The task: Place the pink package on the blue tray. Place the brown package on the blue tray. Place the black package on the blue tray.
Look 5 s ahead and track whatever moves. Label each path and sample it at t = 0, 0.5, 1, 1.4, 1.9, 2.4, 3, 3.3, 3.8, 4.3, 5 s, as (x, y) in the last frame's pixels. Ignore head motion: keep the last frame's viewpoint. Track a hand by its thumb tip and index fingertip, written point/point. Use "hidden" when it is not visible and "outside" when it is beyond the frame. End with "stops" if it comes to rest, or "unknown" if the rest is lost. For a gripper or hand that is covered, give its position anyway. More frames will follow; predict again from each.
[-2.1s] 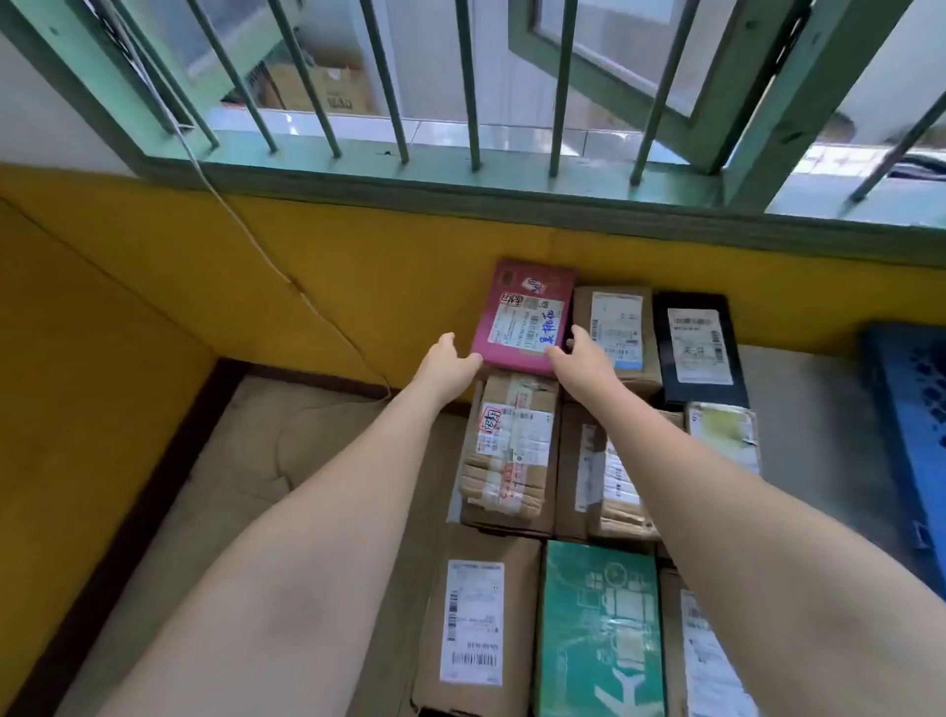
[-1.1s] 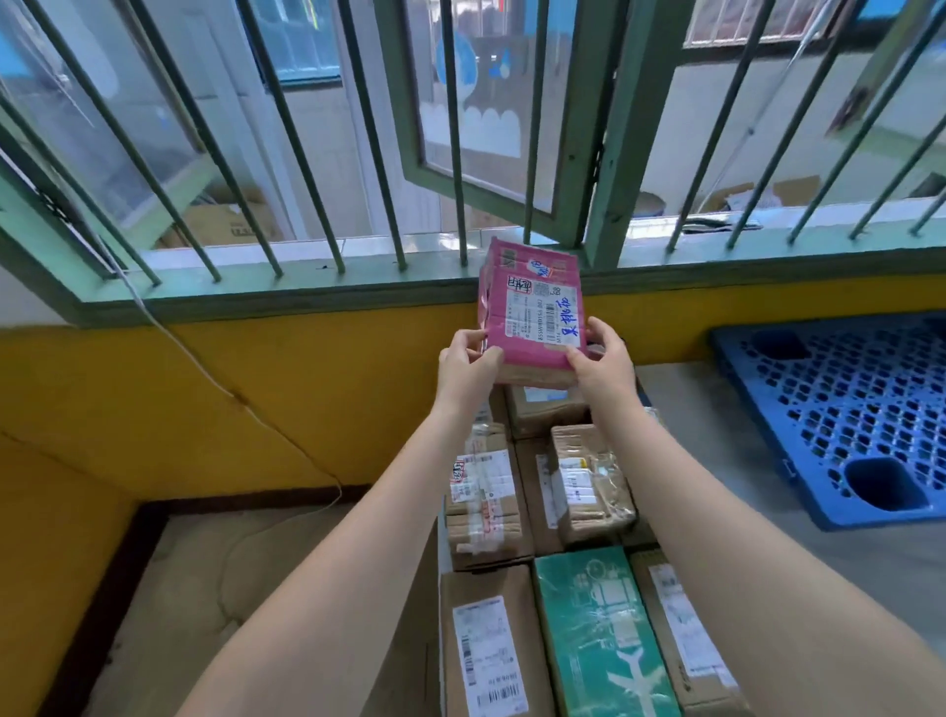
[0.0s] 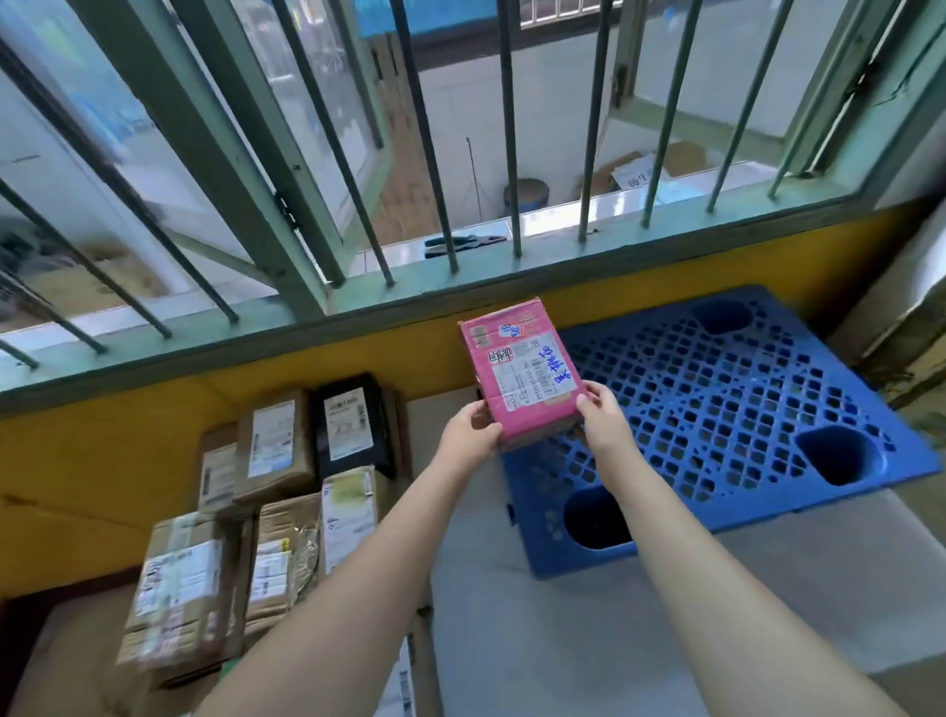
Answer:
brown package with blue-edged label: (273, 442) (273, 442) (273, 442) (269, 442) (244, 409) (419, 336) (607, 311) (596, 351) (579, 341) stops
left hand: (500, 426)/(499, 404) (489, 413)/(488, 396) (269, 477)/(270, 464) (234, 464)/(222, 464) (215, 437)/(215, 441) (395, 378)/(386, 368) (592, 352)/(588, 338) (532, 375)/(514, 359) (517, 394)/(486, 371) (351, 438)/(333, 430) (338, 425)/(332, 439)
right hand: (580, 396)/(575, 385) (553, 388)/(553, 387) (376, 417)/(399, 391) (295, 444)/(319, 425) (265, 424)/(279, 399) (460, 368)/(467, 335) (646, 347)/(654, 312) (637, 369)/(645, 354) (615, 359)/(626, 358) (441, 364)/(447, 337) (368, 422)/(374, 416)

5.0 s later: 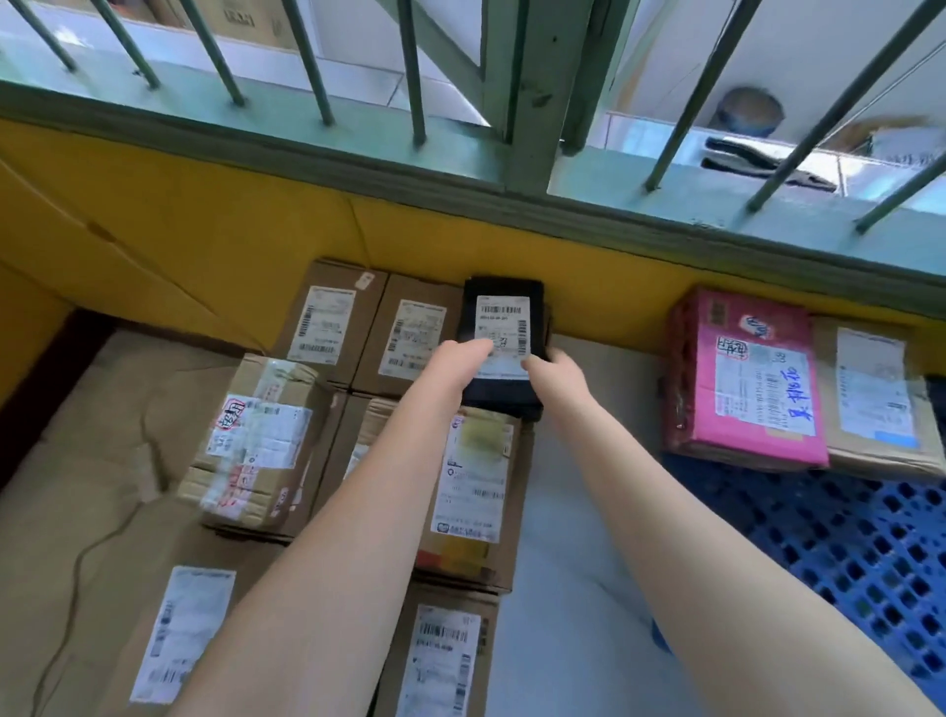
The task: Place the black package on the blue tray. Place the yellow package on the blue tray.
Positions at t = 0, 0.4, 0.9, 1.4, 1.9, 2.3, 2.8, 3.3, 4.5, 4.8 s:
black package: (503, 342) (557, 329) outside outside outside stops
yellow and white package: (471, 488) (471, 488) (471, 488) (471, 488) (471, 488) (471, 488) (471, 488) (477, 495) outside outside
left hand: (491, 346)/(467, 352) (545, 327)/(514, 334) outside/(907, 377) outside (928, 502)/(908, 432) (940, 473)/(942, 413) (494, 565)/(463, 518) (447, 558)/(420, 516) outside outside
right hand: (527, 359)/(529, 349) (606, 320)/(612, 303) outside outside outside outside (664, 530)/(682, 448) (490, 561)/(502, 493) outside outside

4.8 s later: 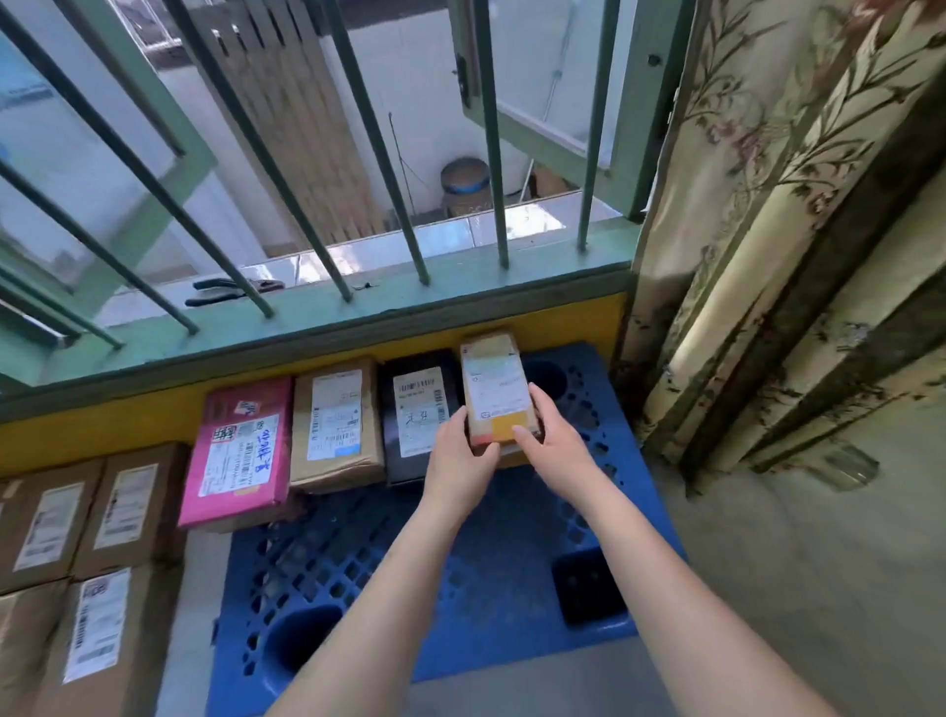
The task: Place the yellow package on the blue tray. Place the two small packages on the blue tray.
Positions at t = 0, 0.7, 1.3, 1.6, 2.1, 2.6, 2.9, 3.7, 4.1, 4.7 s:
small crumpled taped package: outside outside outside (1, 659) (102, 617) (239, 594) (222, 593) stops
small taped package with red print: outside outside outside outside outside outside outside outside outside (259, 505)
left hand: (496, 444)/(497, 409) (309, 478)/(285, 441) outside outside (10, 677)/(6, 681) (171, 650)/(186, 615) (41, 695)/(45, 653) outside outside (197, 610)/(195, 552)
right hand: (514, 425)/(527, 381) (363, 417)/(397, 368) outside outside/(22, 664) (56, 665)/(83, 630) (223, 645)/(220, 619) (130, 623)/(161, 570) outside outside (231, 605)/(283, 525)

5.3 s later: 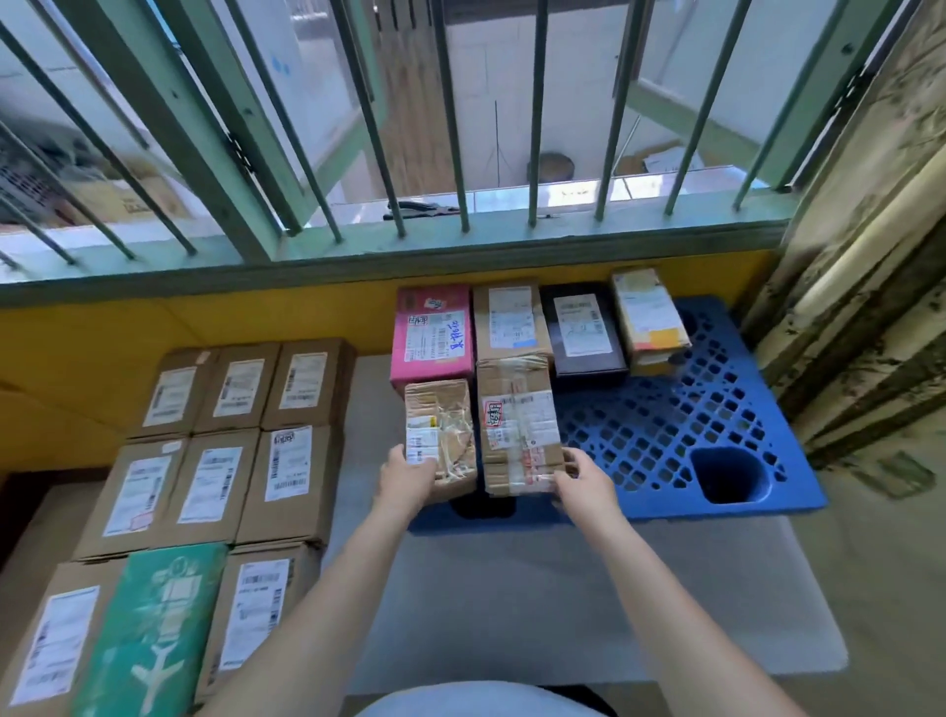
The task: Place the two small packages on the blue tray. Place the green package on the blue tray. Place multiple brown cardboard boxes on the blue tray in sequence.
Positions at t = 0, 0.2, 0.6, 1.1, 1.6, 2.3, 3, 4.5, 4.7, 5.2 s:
green package with airplane print: (151, 633) (151, 633) (151, 633) (151, 633) (148, 628) (244, 453) (628, 438) (604, 435) stops
brown cardboard box with red stamp: (257, 616) (257, 616) (257, 616) (257, 616) (257, 616) (257, 616) (257, 616) (257, 616) (257, 616) (263, 584)
left hand: (430, 459)/(411, 450) (433, 458)/(410, 442) (410, 451)/(381, 432) (125, 616)/(103, 611) (119, 638)/(119, 635) (182, 425)/(188, 415) (608, 446)/(585, 428) (185, 636)/(177, 626) (202, 645)/(192, 636) (206, 599)/(203, 607)
right hand: (557, 471)/(553, 448) (540, 463)/(542, 442) (533, 449)/(558, 425) (245, 513)/(261, 465) (171, 593)/(181, 587) (292, 435)/(297, 427) (665, 448)/(681, 423) (304, 538)/(328, 497) (281, 606)/(316, 580) (288, 575)/(286, 574)

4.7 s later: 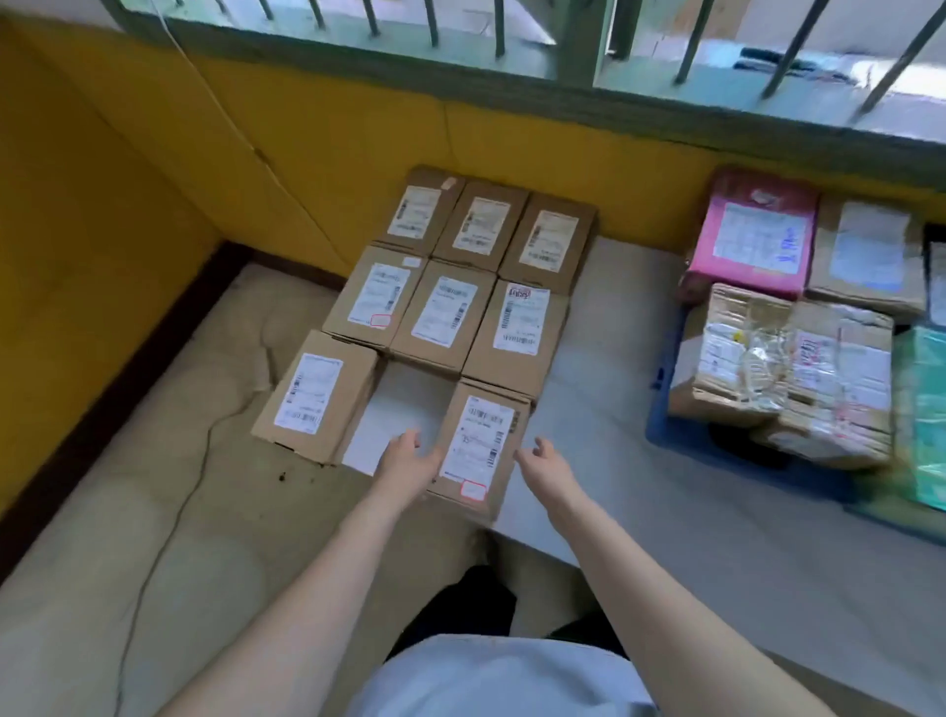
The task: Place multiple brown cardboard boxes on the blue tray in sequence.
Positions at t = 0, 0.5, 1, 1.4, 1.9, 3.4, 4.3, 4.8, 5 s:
brown cardboard box with red stamp: (477, 446) (518, 424) (712, 379) outside outside hidden hidden outside outside
brown cardboard box with white label: (313, 395) (313, 395) (313, 395) (313, 395) (313, 395) (313, 395) (325, 358) (634, 230) (758, 208)
left hand: (436, 449)/(419, 436) (477, 416)/(470, 421) (670, 378)/(656, 343) outside outside (295, 400)/(284, 384) (278, 318)/(279, 330) (586, 229)/(576, 206) (740, 239)/(700, 194)
right hand: (515, 448)/(535, 438) (555, 428)/(544, 424) (776, 410)/(793, 377) outside outside (381, 371)/(397, 366) (358, 348)/(360, 351) (648, 276)/(697, 242) (735, 278)/(812, 234)

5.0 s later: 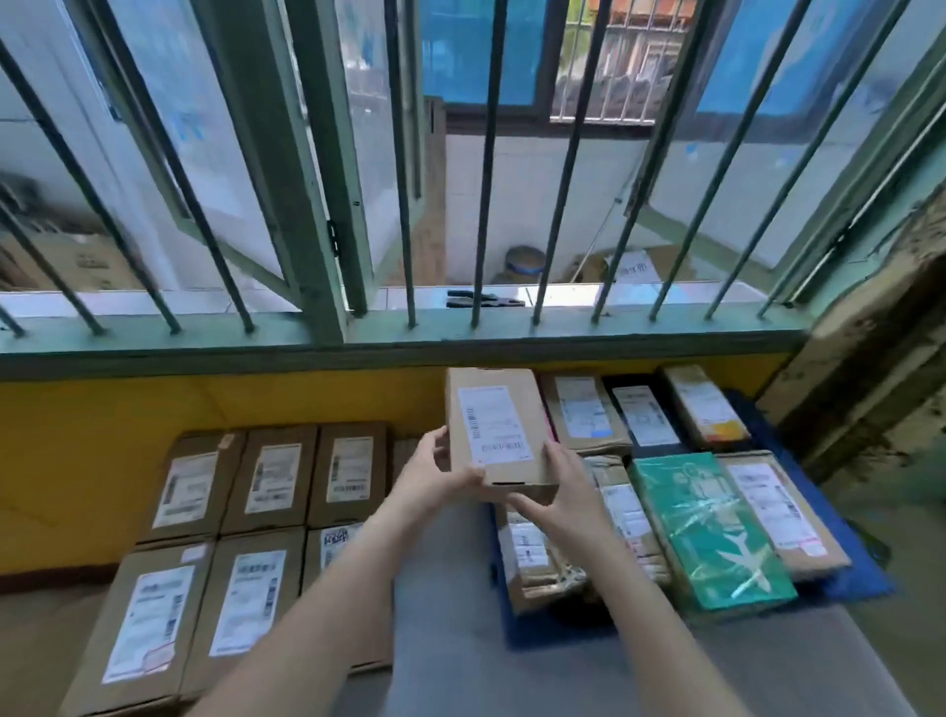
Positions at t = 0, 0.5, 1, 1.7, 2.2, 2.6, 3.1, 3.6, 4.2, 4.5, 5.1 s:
brown cardboard box with white label: (497, 429) (518, 414) stops
brown cardboard box with two red stamps: outside outside outside outside outside (474, 607) (566, 541) (552, 543) stops
brown cardboard box with bold-lettered sticker: (337, 550) (337, 550) (337, 550) (337, 550) (337, 550) (337, 550) (337, 550) (337, 550) (344, 586) (347, 587) (418, 483)
left hand: (491, 470)/(453, 429) (509, 469)/(492, 426) (209, 644)/(200, 611) outside outside (421, 616)/(419, 602) (527, 558)/(517, 552) (470, 552)/(441, 531) (301, 639)/(299, 627) (307, 635)/(297, 621) (373, 524)/(367, 506)
right hand: (504, 495)/(538, 438) (539, 470)/(561, 415) (304, 575)/(331, 518) outside outside (519, 596)/(527, 567) (595, 533)/(582, 525) (578, 510)/(605, 477) (360, 598)/(376, 589) (363, 605)/(379, 598) (463, 511)/(464, 481)

